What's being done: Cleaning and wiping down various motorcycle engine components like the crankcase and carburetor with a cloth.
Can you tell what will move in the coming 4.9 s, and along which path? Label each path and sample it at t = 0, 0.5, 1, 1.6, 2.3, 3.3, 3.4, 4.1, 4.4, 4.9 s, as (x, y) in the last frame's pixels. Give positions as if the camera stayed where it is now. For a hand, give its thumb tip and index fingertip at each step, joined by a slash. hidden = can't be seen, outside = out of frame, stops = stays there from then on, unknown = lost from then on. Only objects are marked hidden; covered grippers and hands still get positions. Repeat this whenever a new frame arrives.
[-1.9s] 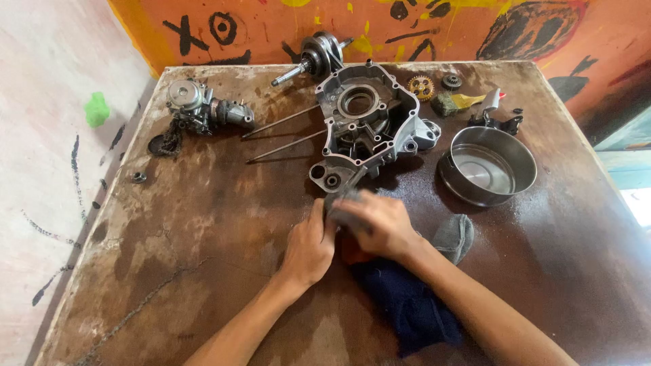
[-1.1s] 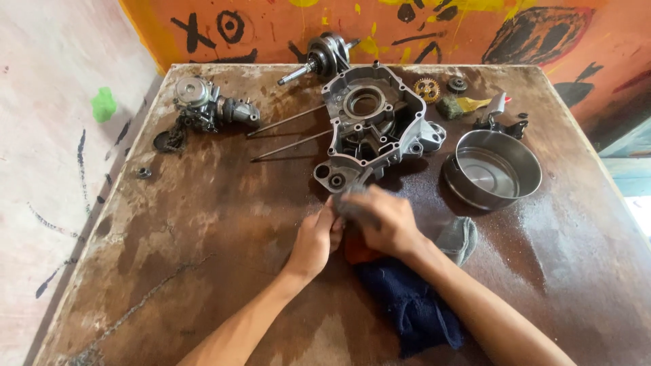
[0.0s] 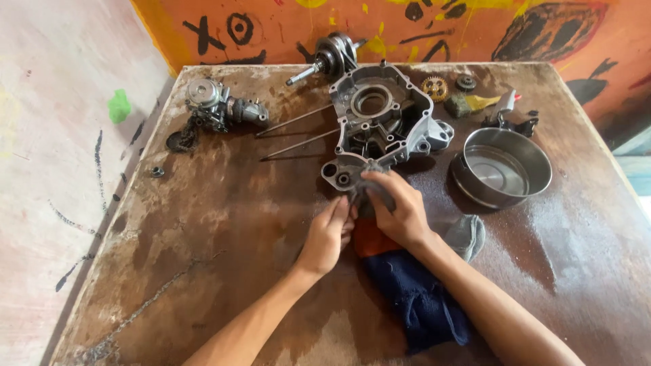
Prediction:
gray wiping cloth: (374, 188) (371, 194) (376, 194) (375, 190) (368, 199) (361, 209) (371, 195) (357, 209) stops
left hand: (341, 200)/(353, 218) (337, 201)/(351, 226) (348, 206)/(353, 216) (330, 197)/(333, 227) (335, 198)/(347, 227) (343, 210)/(353, 203) (344, 203)/(351, 215) (333, 204)/(343, 232) (338, 208)/(344, 233) (340, 205)/(355, 207)
right hand: (370, 192)/(366, 174) (368, 197)/(363, 180) (371, 196)/(367, 181) (366, 200)/(359, 184) (366, 202)/(359, 188) (358, 215)/(353, 200) (369, 195)/(366, 175) (360, 216)/(352, 193) (354, 220)/(349, 198) (353, 221)/(344, 202)

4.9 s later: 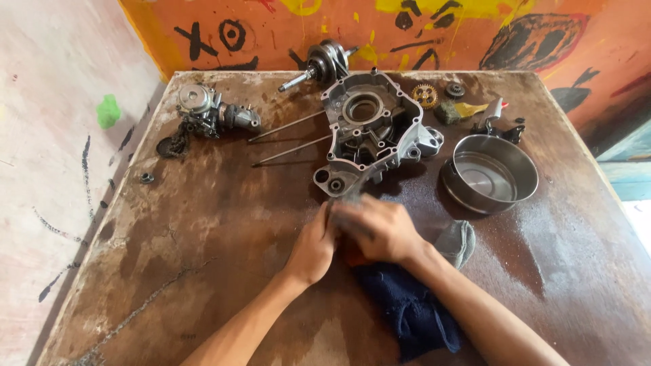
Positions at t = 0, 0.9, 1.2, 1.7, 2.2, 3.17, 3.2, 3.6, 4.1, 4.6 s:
gray wiping cloth: (349, 217) (349, 214) (351, 214) (353, 212) (364, 198) (355, 212) (358, 211) (369, 194) (360, 207) (357, 210)
left hand: (335, 211)/(349, 213) (324, 207)/(336, 236) (332, 210)/(349, 224) (332, 209)/(346, 213) (327, 203)/(333, 233) (339, 211)/(351, 221) (339, 213)/(350, 221) (332, 204)/(337, 233) (338, 209)/(353, 210) (344, 217)/(349, 217)
right hand: (347, 226)/(339, 207) (353, 229)/(338, 208) (350, 225)/(342, 208) (348, 219)/(342, 202) (362, 198)/(360, 176) (359, 212)/(351, 196) (357, 215)/(348, 200) (368, 192)/(365, 173) (359, 214)/(349, 193) (359, 221)/(346, 202)

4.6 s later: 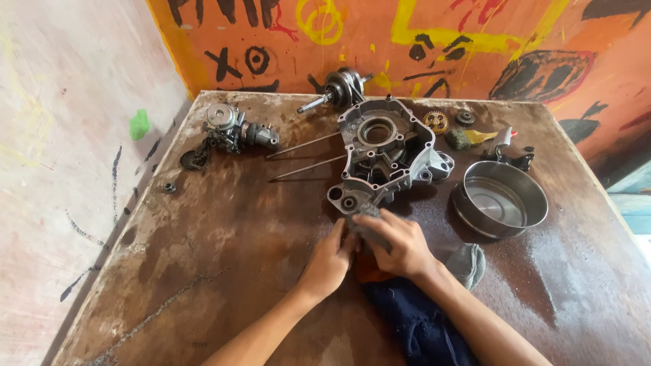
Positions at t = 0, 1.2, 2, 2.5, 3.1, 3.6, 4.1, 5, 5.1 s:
gray wiping cloth: (368, 226) (371, 224) (367, 230) (367, 227) (365, 236) (380, 218) (368, 234) (367, 232) (375, 219)
slender dark metal rod: (367, 206) (366, 206) (369, 209) (365, 209) (367, 215) (363, 222) (365, 214) (366, 211) (360, 222)
right hand: (370, 236)/(358, 217) (371, 228)/(362, 212) (372, 242)/(357, 221) (368, 236)/(358, 217) (369, 251)/(355, 231) (380, 218)/(376, 200) (369, 241)/(357, 226) (366, 242)/(358, 224) (376, 223)/(368, 203)

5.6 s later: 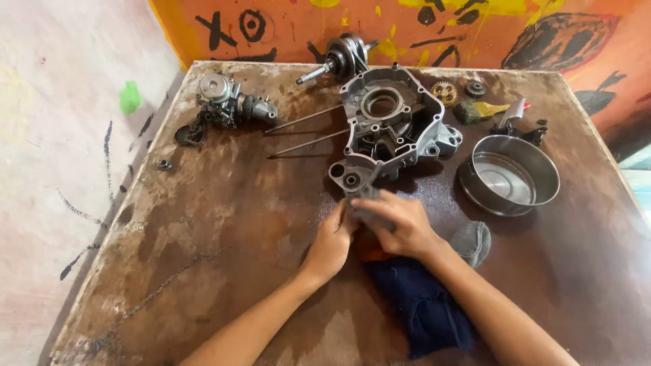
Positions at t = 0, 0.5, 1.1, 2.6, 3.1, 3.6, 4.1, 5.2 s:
gray wiping cloth: (366, 210) (370, 206) (367, 211) (376, 204) (367, 214) (372, 207) (374, 203) (381, 191)
left hand: (357, 206)/(362, 202) (355, 209)/(358, 214) (357, 211)/(362, 201) (345, 199)/(357, 230) (352, 210)/(363, 203) (354, 212)/(367, 200) (354, 205)/(366, 220) (354, 206)/(363, 223)
right hand: (368, 219)/(357, 202) (369, 210)/(361, 191) (367, 225)/(357, 203) (382, 211)/(370, 189) (371, 226)/(359, 207) (370, 217)/(360, 196) (371, 205)/(362, 189) (383, 194)/(377, 171)

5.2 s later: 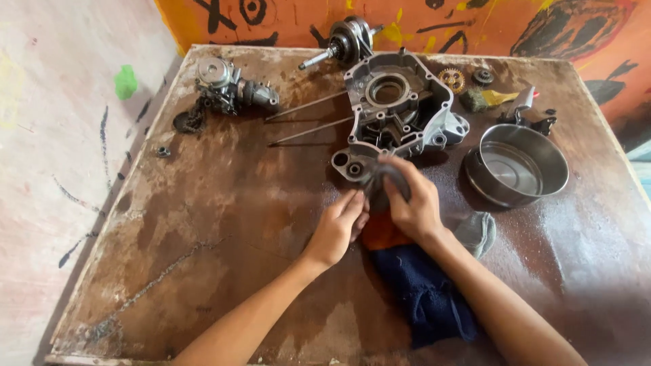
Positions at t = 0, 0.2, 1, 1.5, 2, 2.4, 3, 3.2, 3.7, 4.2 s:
gray wiping cloth: (388, 180) (380, 191) (368, 201) (389, 183) (388, 182) (381, 195) (375, 197) (382, 184) (387, 180) (381, 192)
slender dark metal rod: (366, 185) (365, 189) (368, 180) (365, 189) (367, 189) (371, 183) (375, 175) (365, 185) stops
left hand: (359, 194)/(368, 211) (360, 198)/(368, 211) (358, 197)/(361, 191) (354, 191)/(369, 207) (355, 188)/(362, 220) (363, 195)/(367, 201) (356, 195)/(368, 213) (358, 193)/(365, 213) (362, 195)/(366, 205) (353, 192)/(359, 218)
right hand: (389, 183)/(384, 159) (380, 198)/(371, 175) (371, 217)/(357, 194) (388, 186)/(387, 162) (390, 183)/(386, 159) (382, 200)/(374, 180) (369, 207)/(363, 186) (379, 186)/(376, 164) (386, 181)/(385, 159) (379, 196)/(373, 176)

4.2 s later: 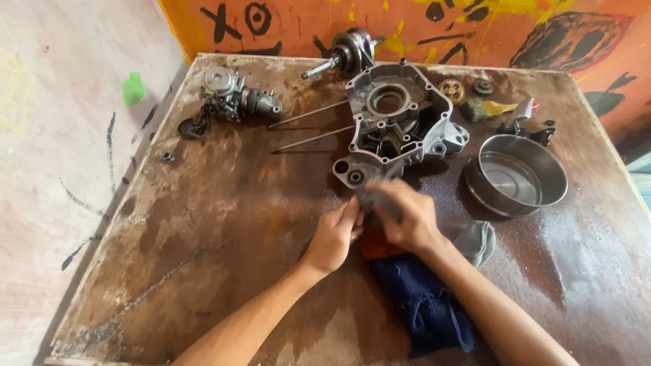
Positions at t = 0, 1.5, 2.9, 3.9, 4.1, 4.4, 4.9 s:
gray wiping cloth: (379, 200) (389, 190) (383, 193) (371, 208) (385, 188) (385, 189) (381, 194)
left hand: (353, 201)/(358, 226) (358, 202)/(367, 211) (348, 198)/(351, 233) (357, 205)/(365, 201) (355, 199)/(364, 213) (355, 198)/(364, 214) (350, 198)/(357, 232)
right hand: (378, 204)/(372, 184) (390, 186)/(389, 169) (387, 195)/(383, 171) (369, 219)/(361, 197) (384, 190)/(383, 167) (385, 190)/(383, 166) (387, 198)/(379, 175)

